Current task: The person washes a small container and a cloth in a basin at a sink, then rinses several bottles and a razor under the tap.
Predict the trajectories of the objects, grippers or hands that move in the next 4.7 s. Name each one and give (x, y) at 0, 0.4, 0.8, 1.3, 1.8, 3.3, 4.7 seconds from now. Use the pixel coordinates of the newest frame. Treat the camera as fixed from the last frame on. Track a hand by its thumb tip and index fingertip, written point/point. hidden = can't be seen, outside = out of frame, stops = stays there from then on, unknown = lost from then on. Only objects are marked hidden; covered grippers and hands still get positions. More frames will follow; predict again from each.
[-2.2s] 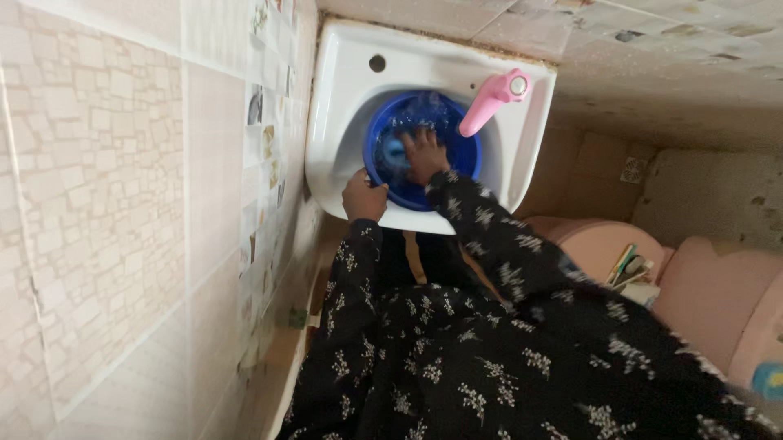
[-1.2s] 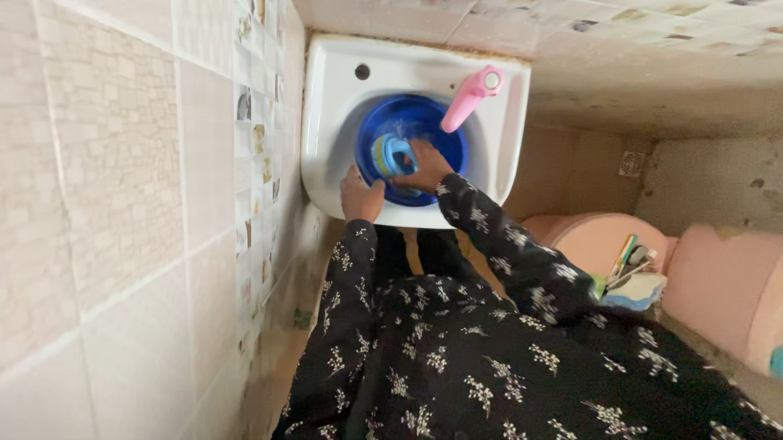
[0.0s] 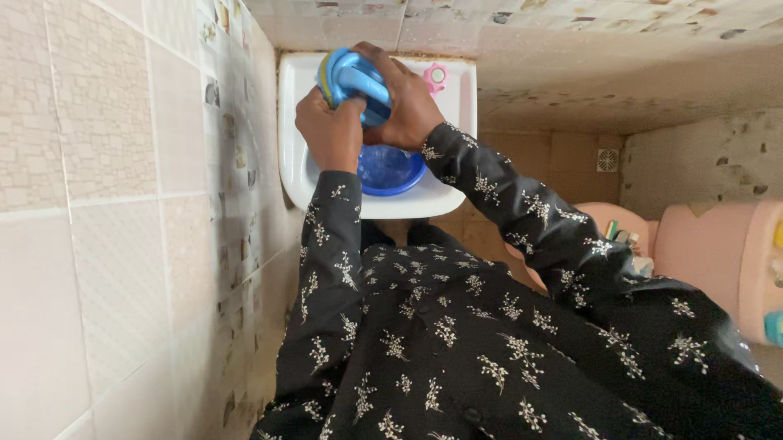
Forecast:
light blue oval scrubber with handle: (355, 86) (352, 95) (364, 137) (365, 147) (365, 131) (391, 118) (385, 108)
left hand: (358, 99)/(351, 94) (354, 102)/(340, 96) (359, 138)/(323, 128) (358, 143)/(338, 139) (336, 128)/(326, 139) (384, 122)/(378, 122) (393, 128)/(375, 115)
right hand: (355, 135)/(358, 44) (350, 142)/(354, 60) (364, 160)/(373, 110) (387, 164)/(357, 139) (371, 158)/(363, 104) (390, 146)/(390, 84) (397, 133)/(402, 84)

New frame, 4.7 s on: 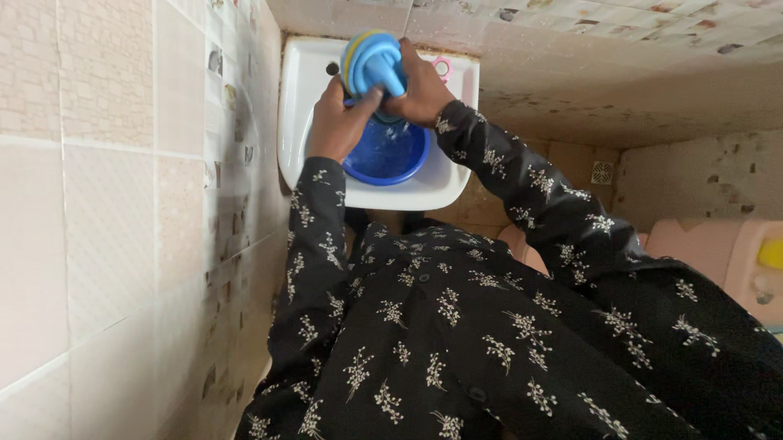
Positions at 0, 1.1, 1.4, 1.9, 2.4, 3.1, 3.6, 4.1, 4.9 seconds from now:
light blue oval scrubber with handle: (374, 73) (372, 83) (377, 95) (376, 96) (376, 103) (429, 106) (434, 107) (432, 108) (342, 76)
dark blue plastic basin: (385, 144) (385, 144) (385, 144) (385, 144) (385, 144) (343, 135) (337, 118) (349, 113) (362, 155)
left hand: (379, 89)/(364, 78) (376, 111)/(367, 103) (373, 105)/(352, 67) (362, 101)/(350, 98) (368, 108)/(344, 79) (369, 138)/(354, 136) (385, 144)/(377, 130) (391, 145)/(388, 130) (332, 160)/(331, 162)
right hand: (386, 101)/(392, 53) (385, 106)/(394, 88) (398, 117)/(391, 88) (383, 99)/(380, 75) (386, 105)/(390, 79) (438, 99)/(443, 82) (440, 98)/(446, 81) (436, 98)/(442, 82) (347, 49)/(361, 29)

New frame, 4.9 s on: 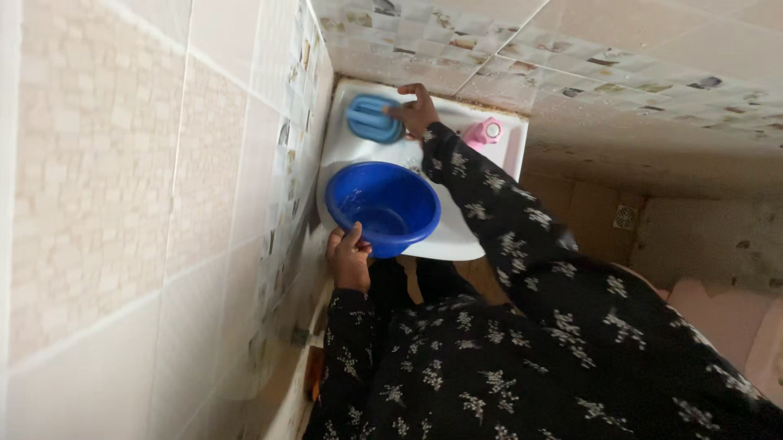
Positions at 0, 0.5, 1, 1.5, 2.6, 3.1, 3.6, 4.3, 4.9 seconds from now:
light blue oval scrubber with handle: (374, 119) (368, 117) (359, 131) stops
dark blue plastic basin: (383, 208) (388, 205) (432, 202) (429, 213) (437, 179) (437, 179) (437, 179) (407, 206) (434, 230)
pink tap knob: (491, 130) (491, 130) (498, 144) (489, 151) (495, 128) (495, 128) (495, 128) (465, 149) (465, 150)
left hand: (357, 223)/(355, 223) (364, 224)/(361, 223) (393, 222)/(392, 226) (392, 225)/(365, 210) (429, 172)/(438, 171) (436, 160)/(448, 163) (440, 177)/(445, 173) (394, 230)/(373, 219) (391, 220)/(391, 226)
right hand: (387, 113)/(402, 93) (385, 133)/(399, 101) (476, 155)/(500, 125) (480, 150)/(480, 140) (467, 167)/(453, 164) (470, 163)/(458, 158) (489, 165)/(495, 153) (456, 156)/(456, 138) (459, 162)/(454, 139)

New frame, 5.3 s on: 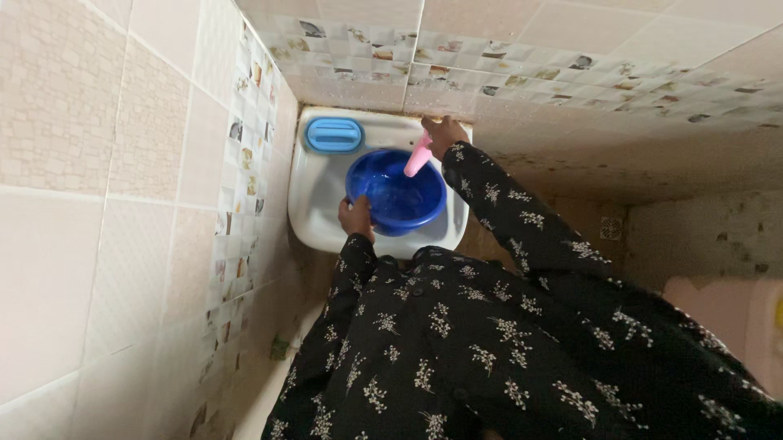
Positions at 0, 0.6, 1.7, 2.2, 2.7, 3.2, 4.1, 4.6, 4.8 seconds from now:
dark blue plastic basin: (395, 192) (389, 194) (380, 201) (394, 195) (392, 196) (385, 192) (359, 192) (387, 184) (377, 200)
left hand: (365, 198)/(357, 194) (364, 201)/(358, 206) (347, 204)/(345, 210) (362, 219)/(359, 219) (360, 223)/(356, 223) (359, 224)/(353, 220) (384, 219)/(371, 220) (427, 228)/(422, 230) (410, 231)/(400, 234)
right hand: (429, 147)/(425, 125) (434, 149)/(423, 127) (415, 166)/(407, 161) (376, 186)/(372, 185) (401, 204)/(398, 197) (381, 211)/(381, 206) (405, 202)/(396, 204) (426, 213)/(419, 211) (426, 217)/(421, 215)

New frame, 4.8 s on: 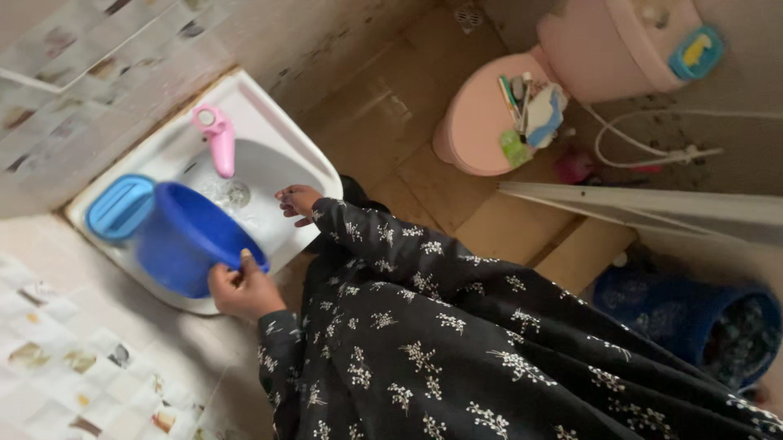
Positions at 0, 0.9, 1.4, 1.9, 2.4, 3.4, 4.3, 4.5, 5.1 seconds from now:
dark blue plastic basin: (199, 241) (197, 130) stops
white and blue frayed cloth: (543, 115) (543, 115) (543, 115) (555, 128) (612, 120) (207, 157) (165, 173) (155, 152) (236, 132)
pink tap knob: (208, 120) (208, 120) (208, 120) (208, 120) (208, 120) (208, 120) outside outside outside
left hand: (245, 255)/(235, 267) (360, 132)/(370, 134) (549, 118)/(537, 121) (551, 130)/(548, 127) (611, 108)/(610, 106) (201, 187)/(174, 186) (150, 201)/(121, 199) (140, 192)/(108, 188) (245, 130)/(212, 143)
right hand: (282, 198)/(278, 198) (437, 132)/(426, 129) (579, 154)/(566, 151) (574, 141)/(560, 148) (642, 154)/(620, 146) (196, 109)/(187, 85) (214, 10)/(172, 14) (221, 38)/outside (272, 138)/(272, 128)

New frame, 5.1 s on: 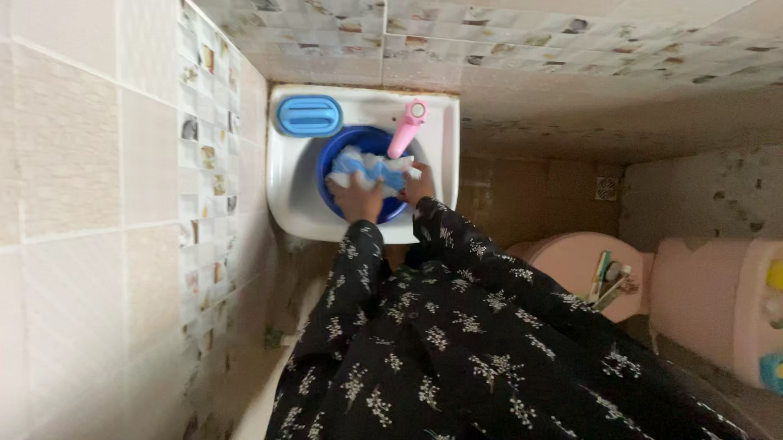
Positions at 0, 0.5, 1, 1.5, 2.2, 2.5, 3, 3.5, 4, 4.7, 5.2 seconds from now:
dark blue plastic basin: (366, 175) (366, 175) (350, 167) (358, 142) (359, 111) (354, 154) (341, 198) (350, 203) (338, 208) (344, 212) (337, 214)
white and blue frayed cloth: (372, 171) (374, 172) (367, 178) (370, 174) (372, 154) (373, 167) (361, 177) (371, 177) (368, 174) stops
pink tap knob: (417, 110) (417, 110) (417, 110) (417, 110) (417, 110) (411, 95) (413, 107) (418, 108) (413, 107) stops
left hand: (382, 178)/(355, 170) (376, 193)/(367, 176) (353, 204)/(334, 205) (359, 192)/(345, 193) (360, 175)/(352, 174) (358, 187)/(349, 187) (349, 196)/(340, 199) (347, 189)/(339, 193) (349, 187)/(339, 192) (345, 187)/(339, 194) (343, 192)/(339, 192)
right hand: (391, 191)/(395, 184) (403, 172)/(402, 157) (399, 170)/(403, 163) (410, 154)/(406, 154) (421, 117)/(418, 112) (409, 111)/(417, 83) (409, 116)/(415, 87) stops

